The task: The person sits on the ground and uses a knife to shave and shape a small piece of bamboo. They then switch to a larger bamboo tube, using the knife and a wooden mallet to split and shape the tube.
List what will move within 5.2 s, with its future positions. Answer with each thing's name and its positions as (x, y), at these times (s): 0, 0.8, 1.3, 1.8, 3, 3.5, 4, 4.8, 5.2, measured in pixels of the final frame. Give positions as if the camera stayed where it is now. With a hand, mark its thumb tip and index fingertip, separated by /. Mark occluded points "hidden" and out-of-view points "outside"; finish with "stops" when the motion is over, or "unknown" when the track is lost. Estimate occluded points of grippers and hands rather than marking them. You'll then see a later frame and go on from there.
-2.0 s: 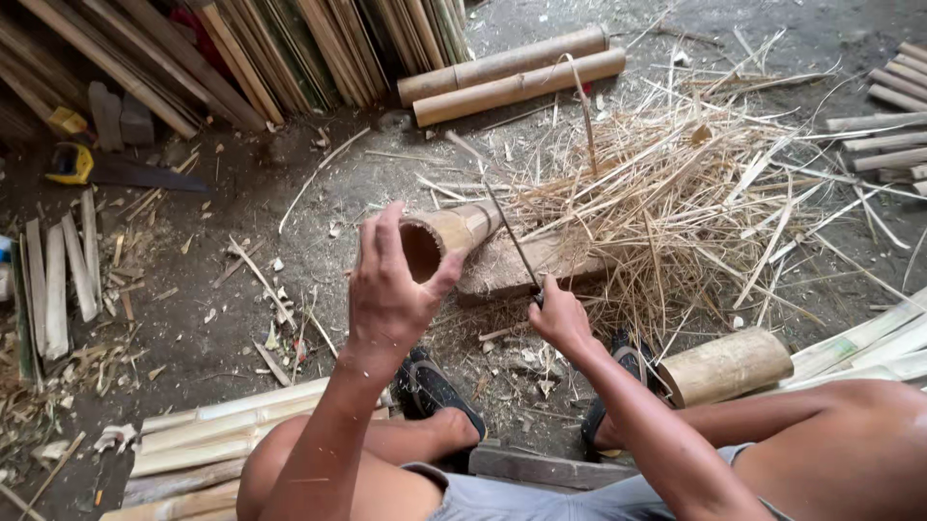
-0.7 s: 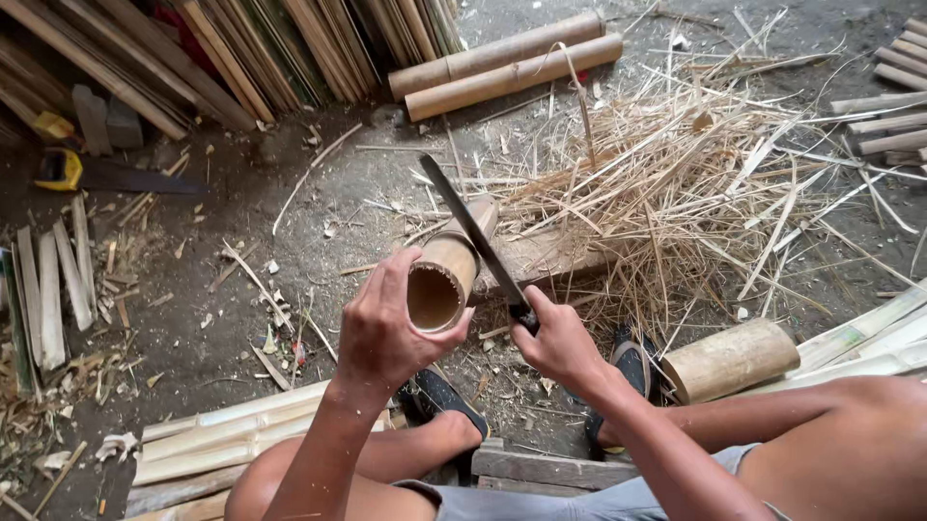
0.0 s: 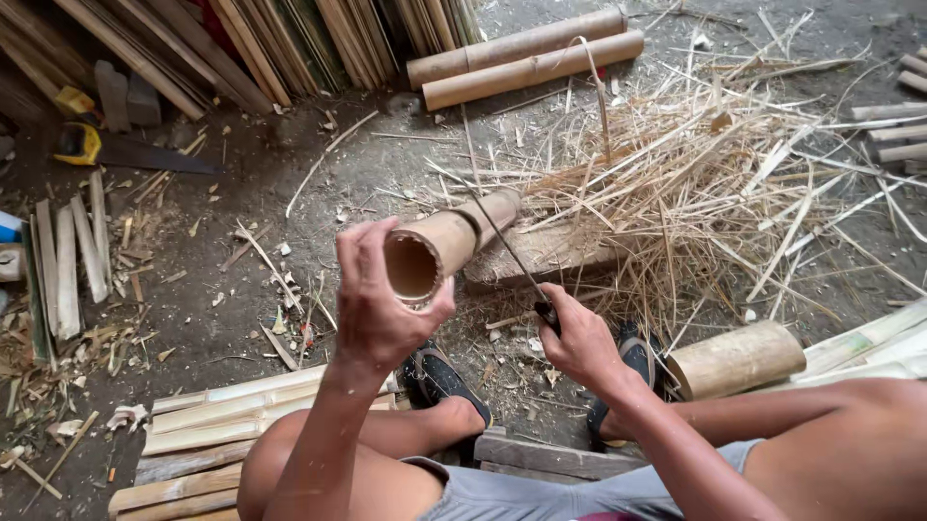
long knife with black handle: (508, 249) (500, 233) (472, 216) (481, 219) (519, 273) (462, 283) (494, 258) (508, 250) (511, 259)
left hand: (446, 278)/(392, 216) (463, 295)/(420, 256) (455, 265)/(404, 235) (464, 263)/(410, 229) (431, 254)/(379, 211) (430, 268)/(385, 234) (421, 266)/(377, 236) (431, 269)/(383, 244) (428, 260)/(376, 245)
right hand: (541, 314)/(543, 284) (529, 303)/(533, 291) (510, 307)/(518, 299) (518, 313)/(525, 304) (542, 340)/(542, 289) (524, 339)/(510, 289) (528, 327)/(514, 276) (539, 329)/(533, 288) (532, 327)/(527, 285)

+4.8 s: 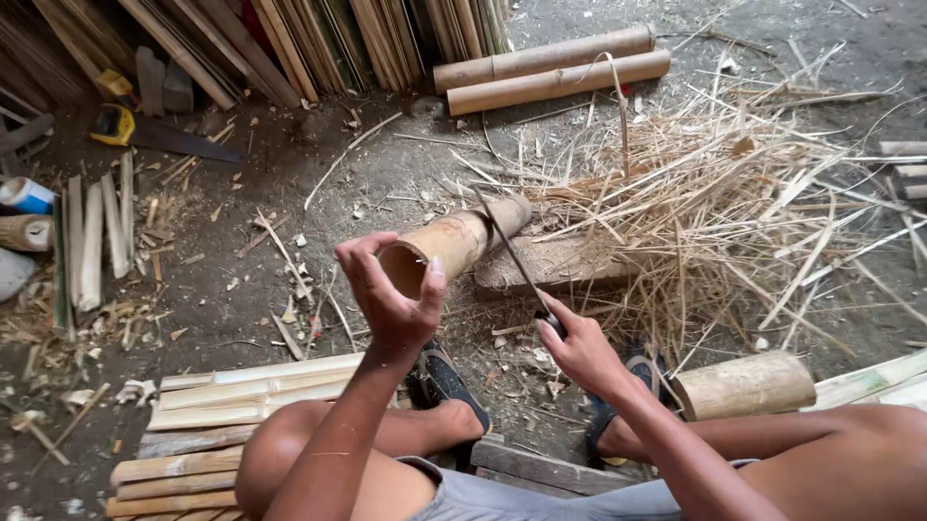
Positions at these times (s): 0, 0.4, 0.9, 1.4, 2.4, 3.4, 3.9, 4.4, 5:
large hollow bamboo tube: (452, 242) (453, 242) (452, 222) (474, 240) (467, 235) (472, 239) (476, 202) (491, 241) (498, 237)
long knife with black handle: (513, 253) (515, 262) (525, 240) (486, 280) (529, 247) (504, 256) (490, 249) (552, 268) (525, 280)
left hand: (437, 263)/(393, 237) (434, 254)/(386, 237) (435, 221)/(375, 206) (441, 264)/(415, 231) (413, 256)/(403, 232) (417, 221)/(409, 216) (419, 211)/(411, 209) (478, 271)/(431, 206) (475, 288)/(448, 247)
right hand: (538, 332)/(534, 292) (532, 330)/(529, 288) (548, 325)/(553, 284) (539, 341)/(531, 298) (554, 302)/(546, 282) (537, 319)/(536, 286) (534, 335)/(529, 297) (573, 332)/(574, 307) (562, 327)/(547, 291)

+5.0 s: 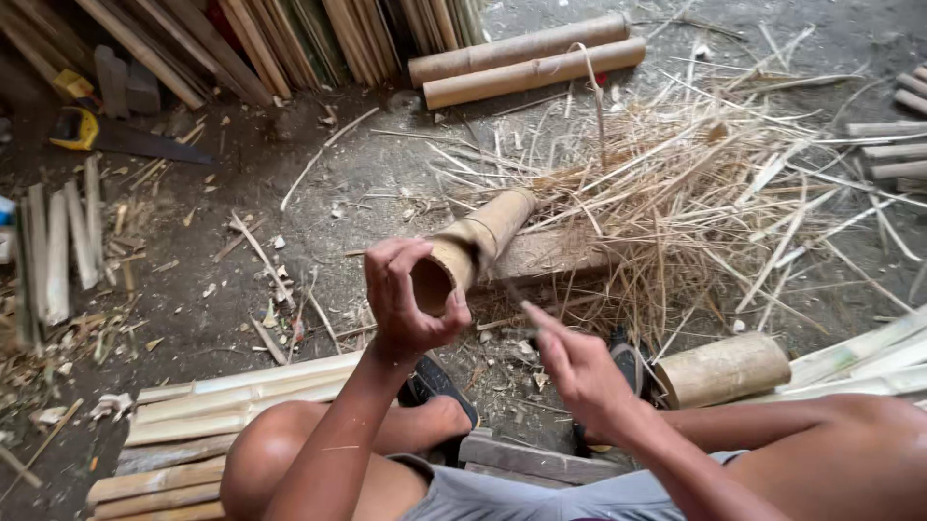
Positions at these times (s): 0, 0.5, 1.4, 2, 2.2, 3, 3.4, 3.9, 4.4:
large hollow bamboo tube: (474, 243) (469, 252) (457, 250) (467, 264) (439, 225) (474, 252) (469, 249) (453, 250) (449, 243)
long knife with black handle: (504, 285) (489, 295) (498, 251) (533, 282) (524, 260) (489, 296) (476, 292) (494, 259) (508, 253)
left hand: (454, 295)/(424, 254) (443, 293)/(415, 255) (446, 279)/(402, 247) (472, 271)/(399, 232) (425, 236)/(364, 205) (459, 290)/(419, 240) (459, 289)/(415, 243) (444, 273)/(395, 236) (439, 261)/(384, 228)
right hand: (542, 330)/(527, 296) (534, 329)/(519, 296) (531, 324)/(520, 300) (549, 319)/(548, 307) (552, 323)/(547, 308) (531, 322)/(515, 284) (535, 330)/(524, 305) (530, 332)/(520, 308) (537, 302)/(530, 292)

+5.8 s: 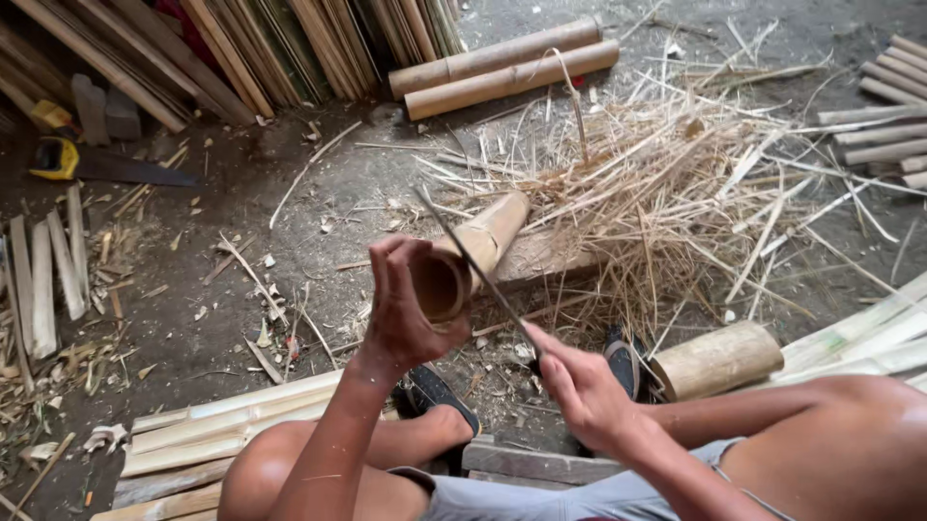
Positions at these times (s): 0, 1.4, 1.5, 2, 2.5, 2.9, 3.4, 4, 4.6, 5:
large hollow bamboo tube: (469, 249) (467, 245) (469, 244) (471, 238) (482, 255) (478, 260) (479, 172) (421, 164) (452, 155) (377, 230)
long knife with black handle: (475, 268) (540, 254) (524, 253) (496, 288) (473, 270) (523, 275) (565, 256) (542, 264) (543, 253) (515, 245)
left hand: (466, 300)/(429, 241) (457, 278)/(407, 229) (462, 276)/(411, 229) (451, 288)/(418, 234) (458, 322)/(438, 260) (459, 314)/(440, 252) (498, 169)/(429, 131) (395, 109)/(288, 107) (477, 128)/(391, 101) (415, 221)/(304, 243)
right hand: (548, 335)/(533, 302) (553, 295)/(552, 301) (556, 310)/(550, 300) (536, 327)/(520, 295) (556, 345)/(542, 314) (568, 318)/(557, 293) (581, 299)/(570, 321) (561, 302)/(560, 320) (563, 316)/(567, 306) (542, 320)/(542, 298)

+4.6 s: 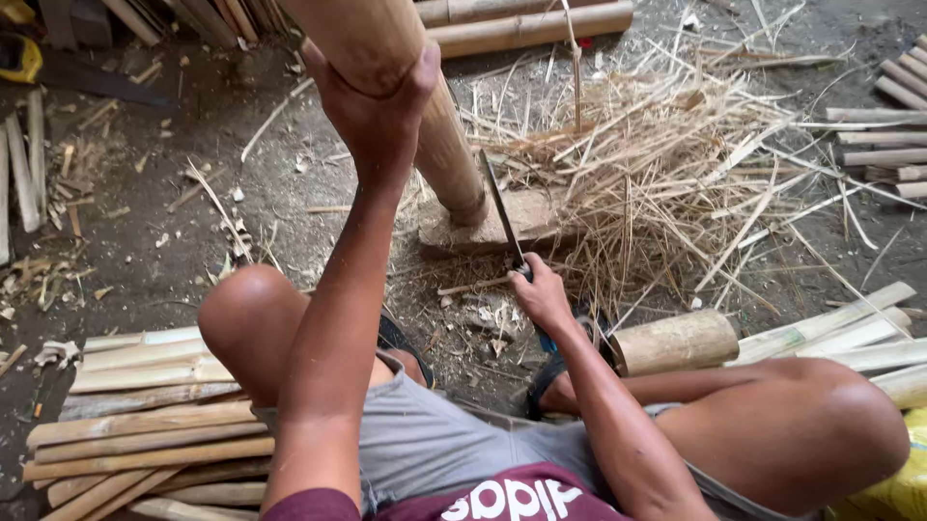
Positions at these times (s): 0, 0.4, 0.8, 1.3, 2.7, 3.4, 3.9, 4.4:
large hollow bamboo tube: (406, 90) (328, 159) (312, 188) (315, 193) (309, 192) (324, 200) (302, 186) (299, 178)
long knife with black handle: (503, 214) (473, 200) (481, 196) (511, 226) (493, 231) (516, 231) (516, 224) (500, 219)
left hand: (431, 63)/(348, 25) (366, 154)/(252, 163) (345, 180)/(261, 192) (350, 184)/(274, 194) (343, 182)/(289, 185) (334, 189)/(277, 195) (313, 177)/(257, 193) (326, 181)/(270, 186)
right hand: (515, 276)/(521, 268) (491, 275)/(495, 255) (492, 262)/(500, 251) (510, 262)/(522, 255) (496, 274)/(503, 263) (520, 273)/(529, 261) (517, 269)/(530, 263) (498, 282)/(510, 273)

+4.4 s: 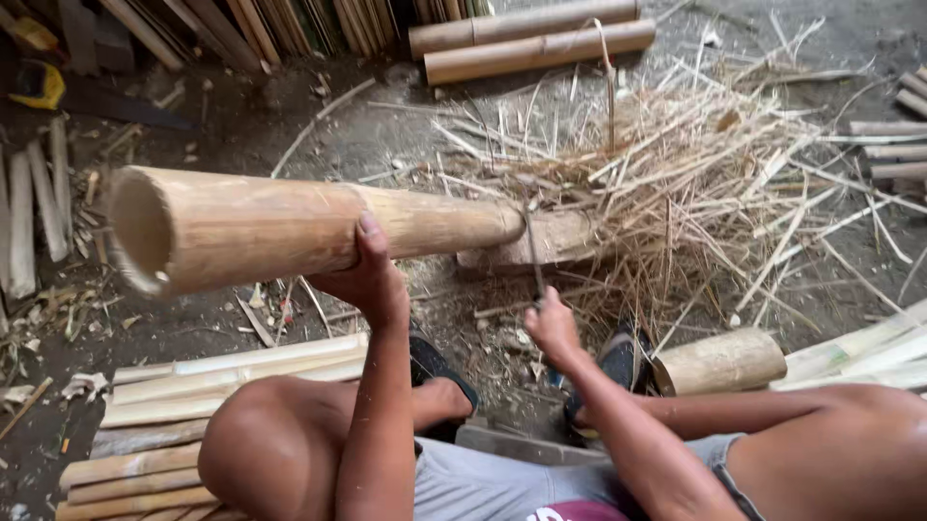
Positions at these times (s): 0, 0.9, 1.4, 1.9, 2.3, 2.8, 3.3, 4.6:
large hollow bamboo tube: (340, 226) (335, 245) (333, 235) (336, 236) (332, 229) (359, 204) (332, 237) (313, 224)
long knife with black handle: (533, 250) (547, 261) (545, 249) (548, 252) (538, 261) (549, 263) (544, 255) (419, 260)
left hand: (372, 230)/(309, 232) (333, 248)/(293, 243) (333, 232)/(295, 236) (340, 224)/(273, 245) (341, 217)/(271, 242) (355, 233)/(316, 198) (302, 255)/(276, 224) (310, 214)/(266, 234)
right hand: (533, 316)/(544, 306) (557, 310)/(564, 297) (552, 305)/(558, 295) (552, 305)/(562, 292) (538, 314)/(549, 298) (562, 314)/(560, 275) (558, 315)/(558, 277) (504, 336)/(486, 287)

